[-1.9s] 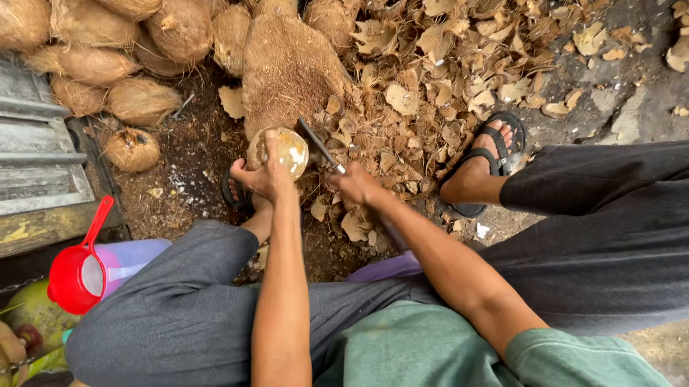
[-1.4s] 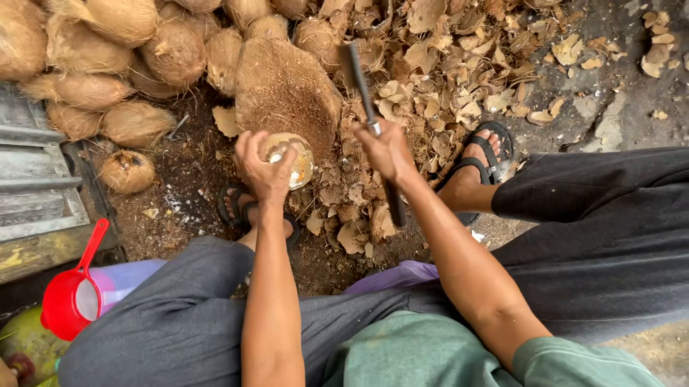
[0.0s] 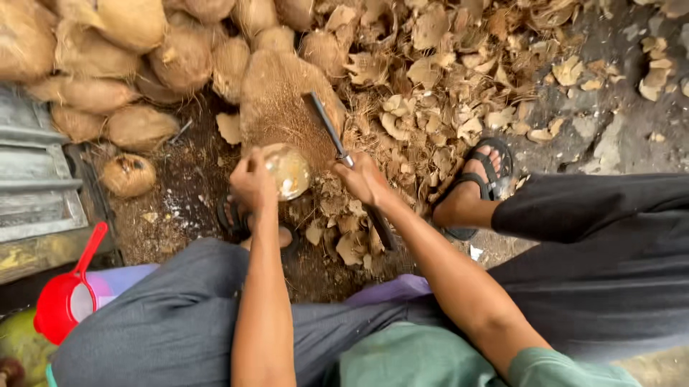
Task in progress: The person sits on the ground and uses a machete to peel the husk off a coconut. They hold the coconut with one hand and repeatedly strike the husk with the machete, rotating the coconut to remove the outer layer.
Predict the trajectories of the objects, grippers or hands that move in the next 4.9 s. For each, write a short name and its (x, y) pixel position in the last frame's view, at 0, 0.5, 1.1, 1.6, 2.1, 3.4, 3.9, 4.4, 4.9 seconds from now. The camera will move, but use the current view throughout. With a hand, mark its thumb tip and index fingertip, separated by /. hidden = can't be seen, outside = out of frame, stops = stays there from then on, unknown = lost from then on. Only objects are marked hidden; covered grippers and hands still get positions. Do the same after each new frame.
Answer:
round peeled coconut: (281, 172) (286, 163) (287, 159) (284, 178) (279, 164) (278, 173) (279, 168) stops
dark machete: (346, 159) (337, 158) (341, 178) (336, 178) (341, 152) (327, 176) (339, 163) (336, 160) (331, 177)
left hand: (266, 143)/(273, 153) (277, 140)/(269, 142) (272, 139)/(267, 143) (264, 154)/(263, 160) (269, 155)/(262, 160) (249, 156)/(252, 166) (254, 140)/(260, 153) (261, 136)/(265, 151) (259, 135)/(262, 151)
right hand: (330, 168)/(339, 181) (322, 166)/(328, 179) (326, 195)/(335, 201) (319, 185)/(328, 198) (327, 172)/(337, 193) (314, 193)/(319, 199) (322, 169)/(329, 181) (314, 163)/(325, 180) (311, 179)/(321, 195)

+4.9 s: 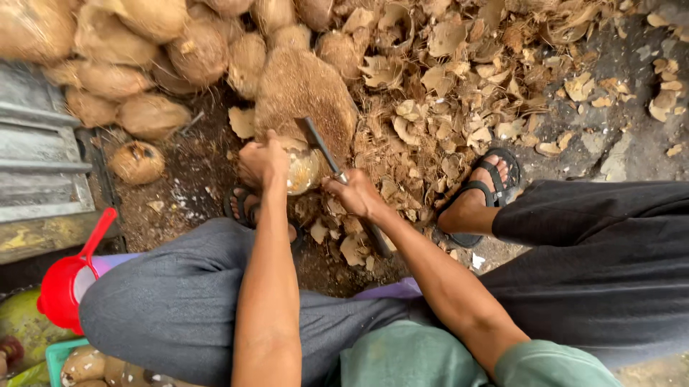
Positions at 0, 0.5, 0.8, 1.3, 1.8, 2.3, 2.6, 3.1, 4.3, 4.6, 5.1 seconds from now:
round peeled coconut: (292, 166) (284, 153) (274, 172) (286, 167) (289, 158) (291, 157) (287, 156) (291, 168) (286, 170) (285, 182) (286, 165)
dark machete: (340, 176) (343, 156) (331, 182) (351, 172) (337, 173) (342, 156) (333, 165) (350, 161) (343, 155) (336, 197) (352, 160)
left hand: (270, 131)/(272, 146) (266, 130)/(268, 153) (236, 149)/(246, 172) (297, 151)/(267, 142) (272, 126)/(274, 138) (275, 128)/(278, 138) (274, 130)/(275, 139) (282, 125)/(277, 139) (281, 155)/(269, 146) (284, 164)/(269, 160) (286, 145)/(266, 147)
right hand: (321, 177)/(330, 193) (326, 173)/(334, 187) (312, 186)/(324, 200) (332, 177)/(339, 187) (325, 177)/(330, 188) (320, 162)/(328, 179) (315, 170)/(323, 186) (328, 158)/(335, 172) (326, 164)/(331, 178) (319, 199)/(330, 209) (337, 165)/(340, 175)

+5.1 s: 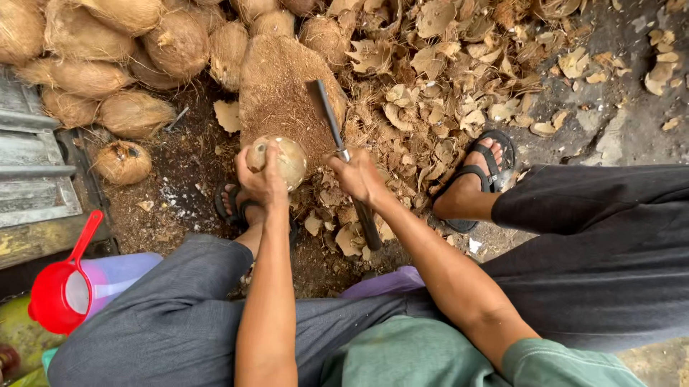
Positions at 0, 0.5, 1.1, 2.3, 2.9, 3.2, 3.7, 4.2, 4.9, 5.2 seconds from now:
dark machete: (343, 155) (343, 159) (340, 164) (351, 146) (343, 161) (338, 174) (340, 178) (330, 176) (341, 170) (346, 165)
left hand: (275, 143)/(255, 145) (285, 147)/(257, 148) (277, 157)/(253, 160) (270, 144)/(255, 148) (258, 149)/(253, 157) (257, 144)/(254, 155) (250, 141)/(251, 157) (251, 138)/(250, 154) (268, 143)/(252, 151) (272, 154)/(253, 155)
right hand: (329, 161)/(332, 171) (324, 163)/(330, 177) (323, 170)/(328, 182) (330, 156)/(334, 173) (320, 167)/(327, 182) (321, 187)/(329, 194) (327, 180)/(329, 189) (316, 177)/(322, 189) (331, 174)/(335, 183) (331, 168)/(337, 175)

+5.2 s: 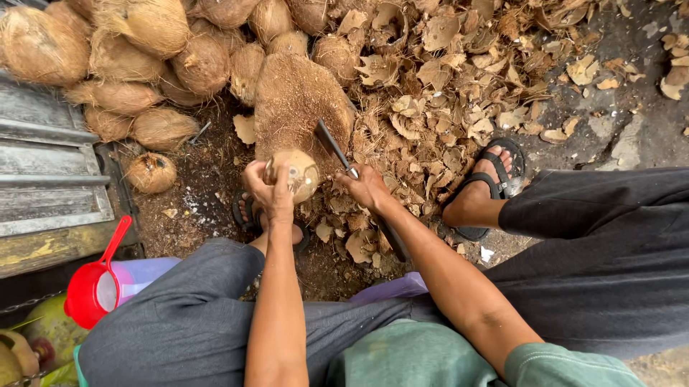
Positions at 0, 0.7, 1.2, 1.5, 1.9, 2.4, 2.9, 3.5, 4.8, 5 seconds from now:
round peeled coconut: (291, 176) (286, 152) (286, 153) (284, 155) (288, 155) (285, 156) (293, 169) (292, 170) (290, 178) (296, 175)
dark machete: (352, 173) (332, 164) (328, 156) (339, 169) (329, 164) (341, 146) (339, 182) (344, 160) (346, 165) (345, 171)
left hand: (282, 163)/(265, 165) (271, 120)/(276, 139) (275, 125)/(280, 143) (270, 127)/(278, 144) (266, 126)/(273, 143) (269, 125)/(272, 144) (283, 146)/(271, 152) (290, 152)/(274, 153) (288, 168)/(253, 153) (302, 168)/(269, 165)
right hand: (338, 176)/(344, 183) (320, 164)/(322, 177) (311, 157)/(319, 175) (325, 172)/(329, 184) (311, 164)/(320, 179) (325, 147)/(331, 165) (327, 184)/(333, 196) (325, 165)/(329, 178) (330, 169)/(335, 177) (329, 178)/(335, 184)

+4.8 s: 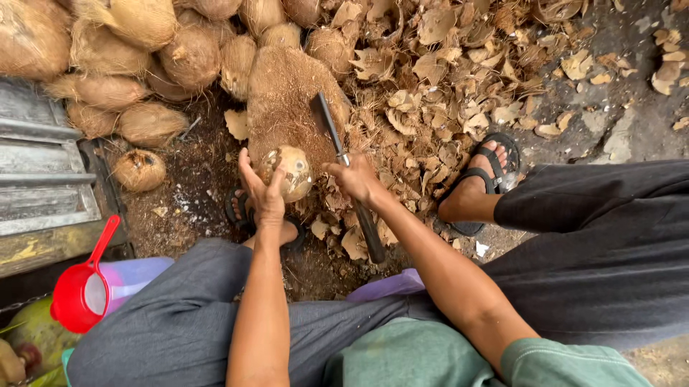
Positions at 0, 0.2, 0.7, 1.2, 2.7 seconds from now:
round peeled coconut: (285, 173) (292, 170) (276, 156) (291, 155) (295, 151)
left hand: (284, 163)/(247, 147) (298, 163)/(263, 160) (287, 144)/(246, 140) (292, 130)/(280, 132) (283, 128)/(279, 136)

